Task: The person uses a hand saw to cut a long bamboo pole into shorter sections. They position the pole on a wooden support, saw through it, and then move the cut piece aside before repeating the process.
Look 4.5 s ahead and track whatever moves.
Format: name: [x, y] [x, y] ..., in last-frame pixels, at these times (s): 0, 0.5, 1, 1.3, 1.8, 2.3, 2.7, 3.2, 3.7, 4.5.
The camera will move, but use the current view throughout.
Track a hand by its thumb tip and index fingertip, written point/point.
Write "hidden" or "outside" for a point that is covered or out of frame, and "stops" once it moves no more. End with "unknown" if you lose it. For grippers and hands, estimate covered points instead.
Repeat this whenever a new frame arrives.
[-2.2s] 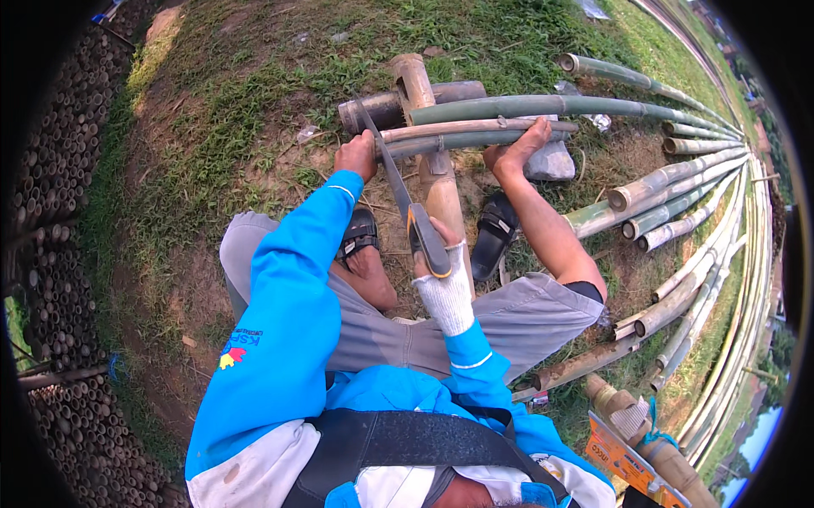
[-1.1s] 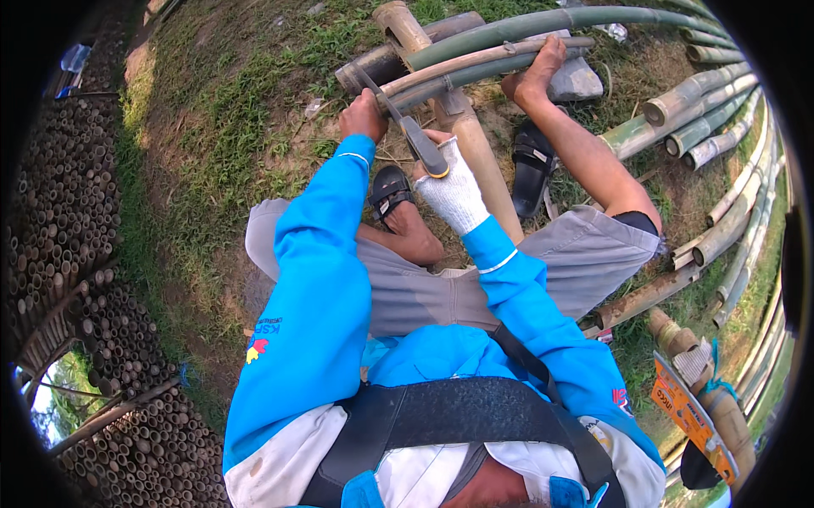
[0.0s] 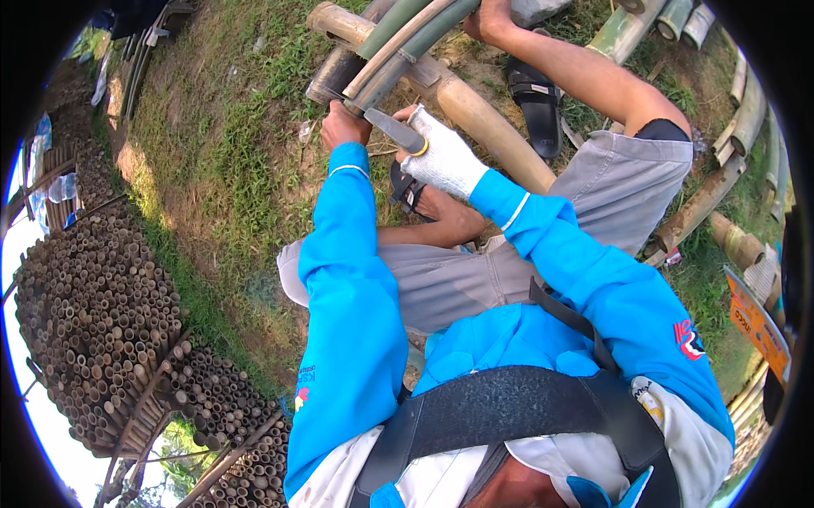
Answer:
hand saw with yellow and black handle: [371, 114] [395, 133] [421, 150] [375, 115] [364, 106] [388, 121] [417, 148] [396, 140] [380, 131] [376, 141]
short green bamboo section: [413, 48] [406, 56] [410, 53] [416, 45] [414, 49] [414, 50] [417, 44] [416, 46] [431, 30] [431, 30]
small bamboo ring: hidden hidden hidden hidden hidden hidden hidden hidden [325, 117] [308, 131]
left hand: [365, 115]/[343, 109] [365, 116]/[343, 111] [366, 119]/[347, 115] [367, 112]/[344, 107] [368, 114]/[347, 109] [368, 117]/[347, 110] [365, 117]/[343, 111] [365, 116]/[342, 112] [348, 117]/[316, 109] [313, 107]/[307, 110]
right hand: [401, 157]/[400, 126] [443, 181]/[434, 147] [480, 207]/[472, 172] [418, 161]/[412, 130] [399, 151]/[397, 122] [433, 172]/[428, 141] [474, 211]/[468, 174] [450, 209]/[447, 172] [422, 179]/[417, 150] [437, 187]/[427, 171]

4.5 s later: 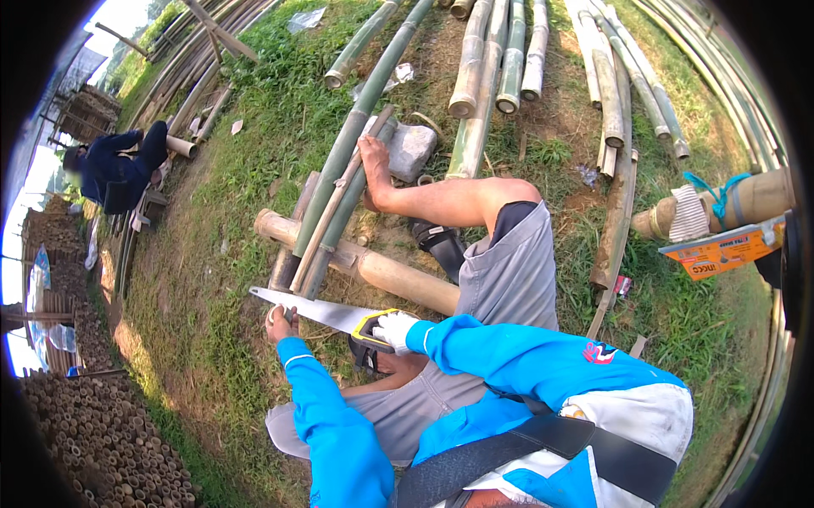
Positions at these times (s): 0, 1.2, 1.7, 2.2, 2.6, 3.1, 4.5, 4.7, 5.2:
small bamboo ring: [281, 315] [364, 280] [379, 274] [374, 239] [542, 142] [545, 235] [424, 435] stops
left hand: [281, 295]/[278, 297] [369, 270]/[367, 268] [322, 278]/[290, 274] [313, 273]/[297, 274] [301, 274]/[296, 279] [305, 271]/[297, 283] [420, 435]/[412, 436] [376, 418]/[365, 419] [325, 264]/[297, 272]
right hand: [393, 342]/[381, 331] [371, 284]/[368, 270] [372, 279]/[381, 276] [370, 240]/[375, 238] [531, 156]/[545, 137] [541, 233]/[552, 232] [385, 257]/[365, 243] [387, 261]/[370, 245] [388, 273]/[377, 250]

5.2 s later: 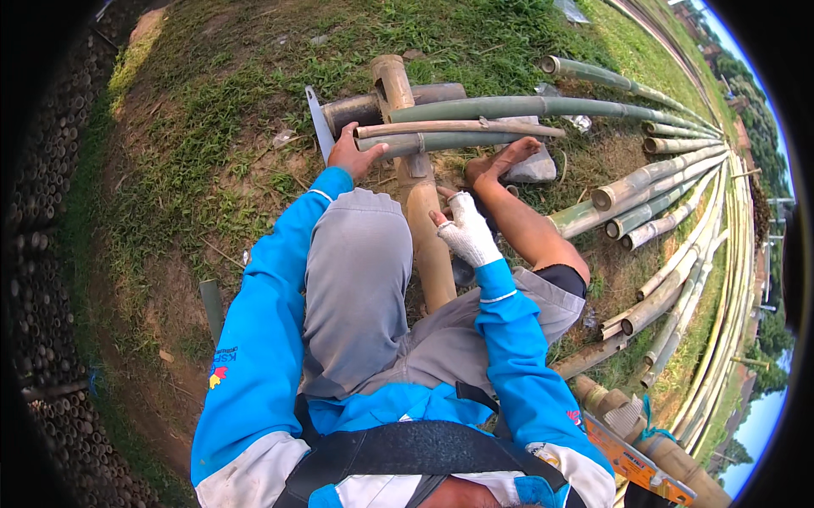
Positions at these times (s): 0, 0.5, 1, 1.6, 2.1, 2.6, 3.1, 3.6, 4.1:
short green bamboo section: [452, 141] [468, 139] [496, 135] [265, 158] [190, 331] [201, 333] [224, 291] stops
thin tan split bamboo strip: [460, 126] [460, 126] [460, 126] [460, 126] [460, 126] [460, 126] [460, 126] [466, 163] [504, 164]
left hand: [387, 146]/[350, 123] [401, 153]/[365, 131] [371, 146]/[366, 134] [331, 200]/[291, 166] [218, 352]/[196, 355] [224, 358]/[205, 353] [356, 180]/[345, 159] [394, 217]/[390, 209] [404, 141]/[392, 110]
right hand: [434, 214]/[443, 187] [448, 160]/[431, 163] [466, 134]/[450, 129] [351, 219]/[340, 197] [386, 199]/[387, 183] [399, 208]/[398, 201] [402, 192]/[406, 187] [457, 159]/[448, 162] [525, 145]/[519, 138]

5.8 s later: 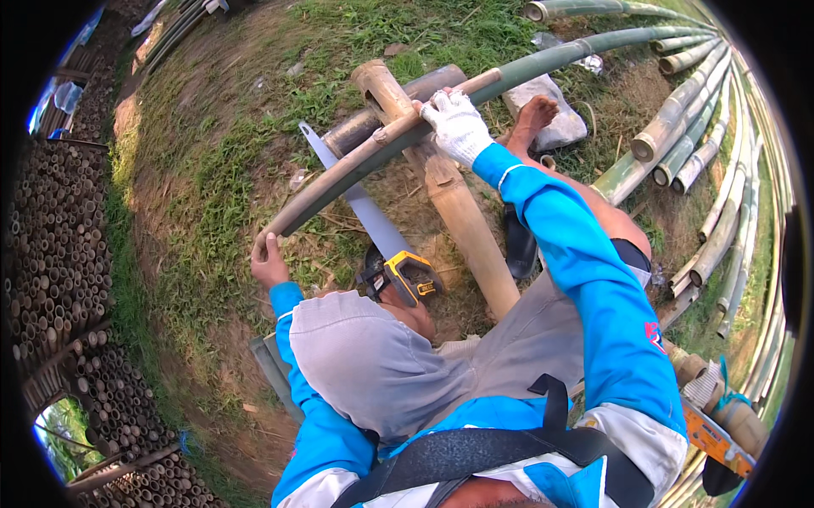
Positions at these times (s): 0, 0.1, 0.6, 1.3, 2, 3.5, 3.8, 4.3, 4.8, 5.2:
hand saw with yellow and black handle: [375, 222] [375, 222] [375, 222] [375, 222] [384, 227] [420, 160] [451, 193] [411, 153] [391, 126] [400, 156]
thin tan split bamboo strip: [371, 144] [380, 142] [383, 142] [291, 211] [283, 218] [280, 214] [294, 195] [283, 202] [385, 160] [385, 160]
long green bamboo pole: [521, 70] [538, 73] [542, 66] [500, 80] [490, 85] [483, 88] [488, 91] [479, 88] [484, 82] [518, 63]
left hand: [272, 232]/[259, 233] [293, 214]/[256, 210] [361, 187]/[350, 151] [265, 266]/[251, 234] [381, 180]/[358, 145] [383, 171]/[358, 144] [381, 175]/[359, 144] [377, 172]/[358, 149] [376, 167]/[346, 116] [365, 179]/[349, 155]
right hand: [438, 124]/[423, 99] [432, 135]/[422, 110] [438, 124]/[428, 109] [338, 182]/[329, 175] [420, 295]/[418, 275] [459, 220]/[468, 194] [482, 268]/[486, 240] [441, 213]/[444, 183] [413, 187]/[417, 155] [431, 229]/[438, 194]

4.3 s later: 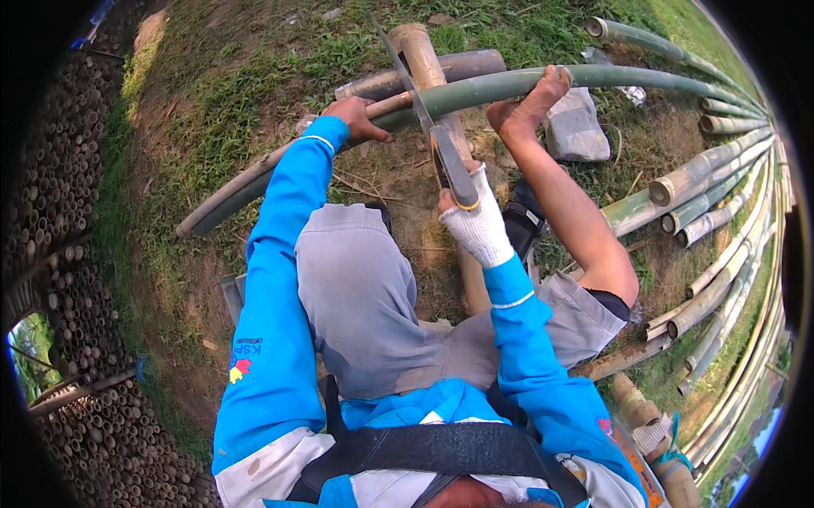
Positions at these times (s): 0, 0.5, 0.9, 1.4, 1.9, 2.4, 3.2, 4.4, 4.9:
hand saw with yellow and black handle: [429, 130] [416, 97] [417, 129] [420, 93] [437, 158] [469, 206] [437, 159] [456, 211] [444, 176]
thin tan split bamboo strip: [282, 152] [264, 200] stops
long green bamboo pole: [515, 83] [524, 79] [562, 70] [582, 77] [563, 74] [573, 85] [542, 75] [521, 81] [527, 79]
left hand: [388, 138]/[374, 110] [387, 132]/[371, 75] [373, 142]/[363, 114] [383, 138]/[372, 111] [382, 143]/[370, 113] [394, 139]/[385, 107] [383, 141]/[372, 109] [380, 141]/[371, 114] [383, 135]/[375, 107]
right hand: [444, 198]/[454, 169] [421, 164]/[434, 133] [429, 211]/[445, 177] [416, 155]/[430, 123] [446, 235]/[462, 199] [471, 305]/[491, 269] [450, 240]/[464, 204] [477, 310]/[487, 272] [464, 260]/[475, 222]

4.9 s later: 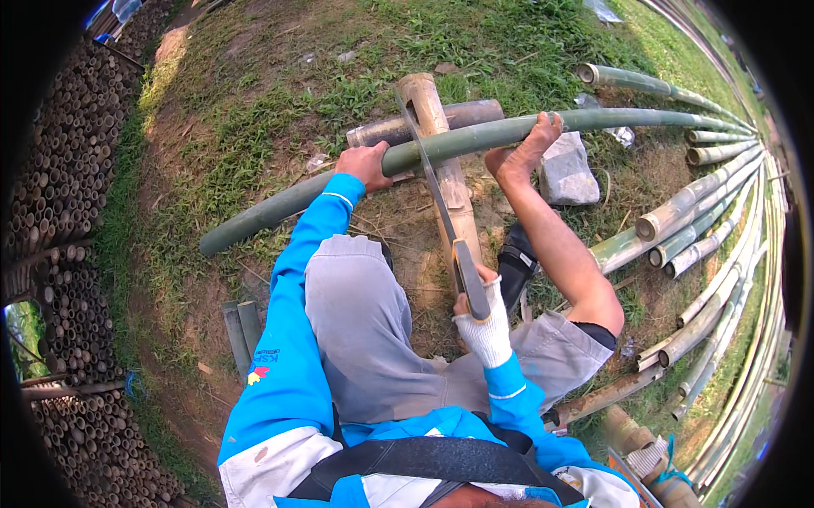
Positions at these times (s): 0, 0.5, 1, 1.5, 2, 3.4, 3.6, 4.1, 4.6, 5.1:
hand saw with yellow and black handle: [445, 218] [429, 141] [425, 173] [440, 231] [433, 238] [456, 244] [426, 172] [450, 246] [452, 250] [425, 170]
left hand: [388, 179]/[383, 151] [390, 180]/[382, 150] [392, 178]/[383, 150] [416, 178]/[405, 148] [403, 177]/[394, 148] [413, 175]/[408, 146] [401, 174]/[394, 147] [404, 175]/[398, 148] [403, 173]/[398, 145] [408, 173]/[403, 142]
right hand: [461, 296]/[472, 262] [430, 208]/[441, 179] [429, 240]/[443, 209] [455, 313]/[475, 279] [452, 324]/[468, 292] [472, 328]/[484, 290] [432, 243]/[444, 209] [466, 322]/[476, 285] [465, 326]/[477, 291] [434, 234]/[448, 207]

